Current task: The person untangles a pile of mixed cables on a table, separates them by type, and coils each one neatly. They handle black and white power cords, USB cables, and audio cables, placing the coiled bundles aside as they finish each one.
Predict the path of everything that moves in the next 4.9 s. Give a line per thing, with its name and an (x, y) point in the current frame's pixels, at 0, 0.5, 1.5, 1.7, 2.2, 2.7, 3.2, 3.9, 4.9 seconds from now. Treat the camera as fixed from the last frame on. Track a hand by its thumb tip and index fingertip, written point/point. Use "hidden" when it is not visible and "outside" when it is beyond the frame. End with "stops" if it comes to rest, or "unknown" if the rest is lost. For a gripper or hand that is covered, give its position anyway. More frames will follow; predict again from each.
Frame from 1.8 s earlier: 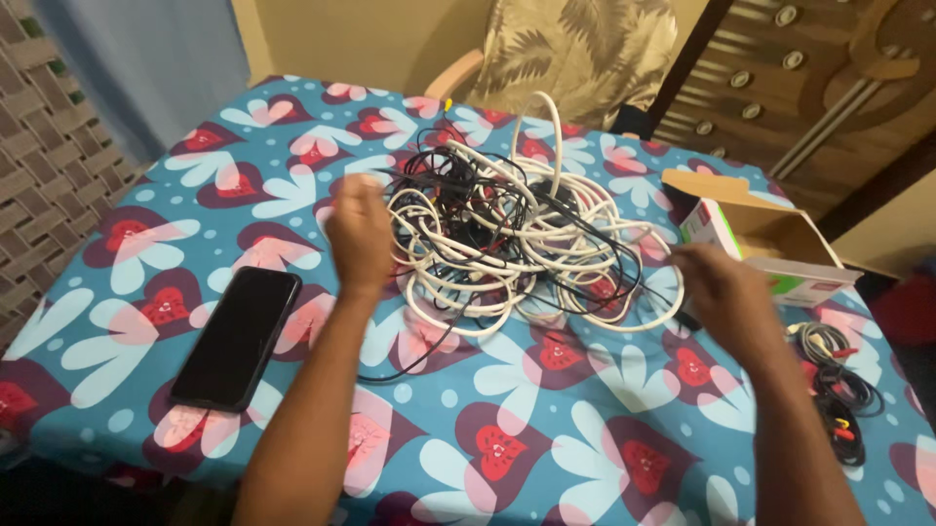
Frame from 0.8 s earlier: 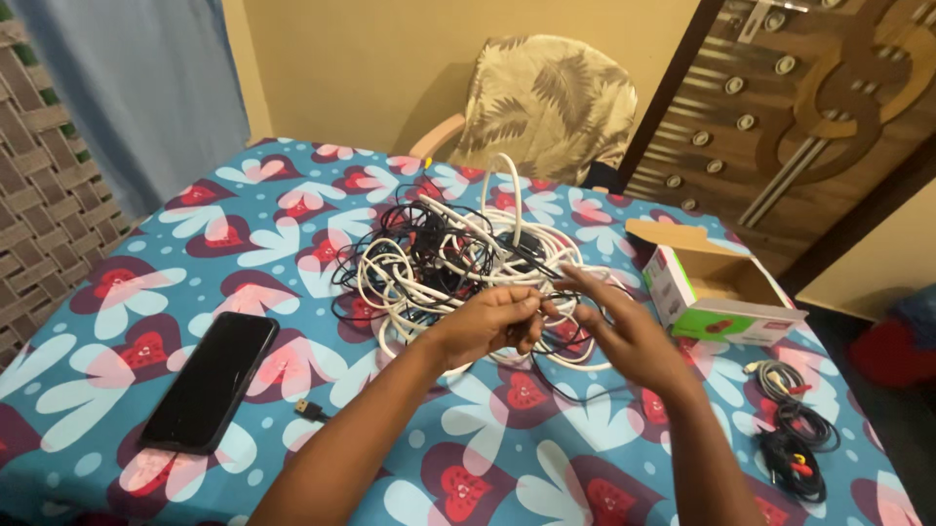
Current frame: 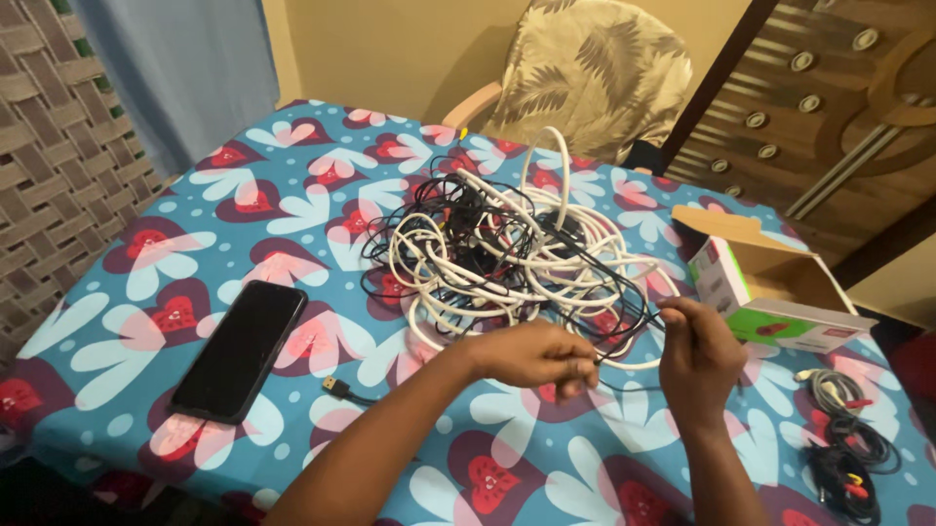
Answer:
thin black cable: (622, 343) (558, 306) (529, 238) (564, 300) (600, 311) (530, 287) (618, 320) (576, 289) (510, 274)
left hand: (587, 359)/(587, 372) (553, 276)/(556, 279) (287, 174)/(292, 173) (429, 204)/(445, 210) (574, 292)/(582, 316) (468, 214)/(479, 212) (564, 313)/(565, 303) (465, 223)/(471, 221) (459, 208)/(471, 200)
right hand: (671, 308)/(669, 304) (584, 353)/(574, 342) (767, 313)/(757, 304) (722, 300)/(737, 271) (631, 318)/(615, 295) (581, 348)/(573, 343) (728, 344)/(693, 356) (780, 301)/(777, 284) (562, 357)/(557, 347)

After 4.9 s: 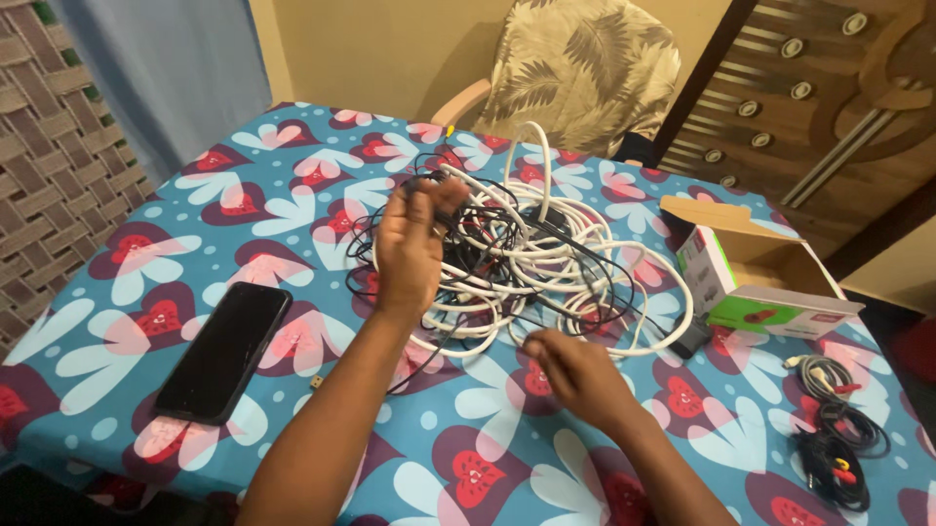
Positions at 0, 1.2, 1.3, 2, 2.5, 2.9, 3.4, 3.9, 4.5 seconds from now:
tangled pile of black and white cables: (512, 257) (512, 257) (512, 257) (512, 257) (512, 257) (505, 278) (487, 290) (463, 283) (464, 232)
thin black cable: (483, 270) (572, 322) (567, 313) (597, 316) (507, 279) (660, 259) (603, 279) (590, 344) (591, 255)
left hand: (428, 206)/(440, 198) (560, 301)/(560, 330) (537, 275)/(551, 303) (542, 333)/(538, 341) (342, 172)/(361, 192) (532, 289)/(514, 284) (491, 249)/(476, 256) (495, 298)/(476, 302) (496, 292)/(475, 297)
right hand: (539, 351)/(534, 341) (587, 321)/(582, 301) (585, 316)/(579, 307) (657, 308)/(669, 305) (684, 370)/(671, 377) (828, 226)/(795, 248) (742, 317)/(722, 317) (580, 277)/(581, 264) (568, 210)/(571, 185)

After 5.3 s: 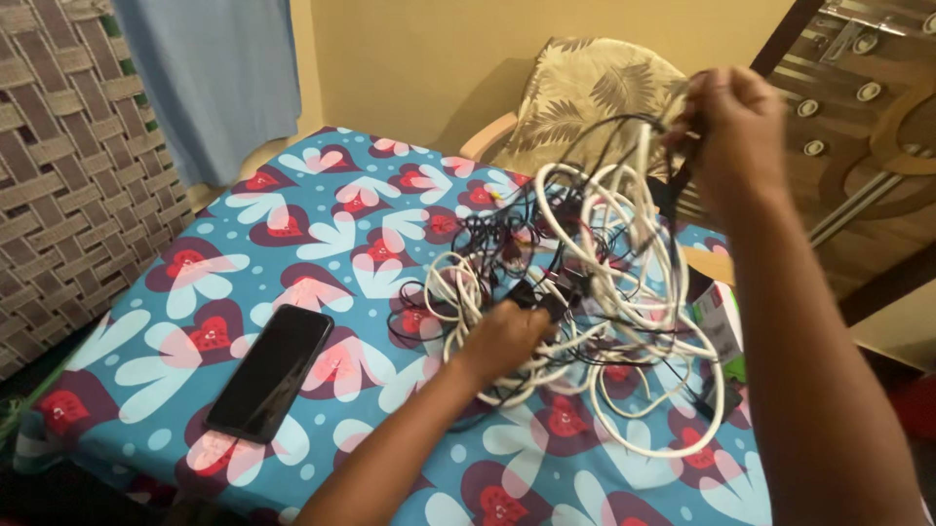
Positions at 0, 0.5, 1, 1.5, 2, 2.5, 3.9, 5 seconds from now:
tangled pile of black and white cables: (570, 289) (573, 305) (554, 313) (560, 304) (566, 292) (555, 303) (538, 304) (534, 297)
thin black cable: (643, 168) (646, 217) (600, 286) (627, 253) (646, 290) (617, 312) (596, 292) (597, 298)
left hand: (553, 330)/(534, 331) (529, 305)/(510, 302) (518, 285)/(499, 301) (541, 267)/(522, 287) (536, 292)/(519, 302) (568, 301)/(521, 295) (502, 275)/(515, 286) (472, 256)/(488, 275)
right hand: (693, 78)/(679, 101) (690, 149)/(680, 175) (613, 351)/(629, 358) (633, 299)/(637, 310) (698, 232)/(693, 254) (568, 421)/(577, 416) (535, 290)/(542, 278) (541, 304)/(538, 284)

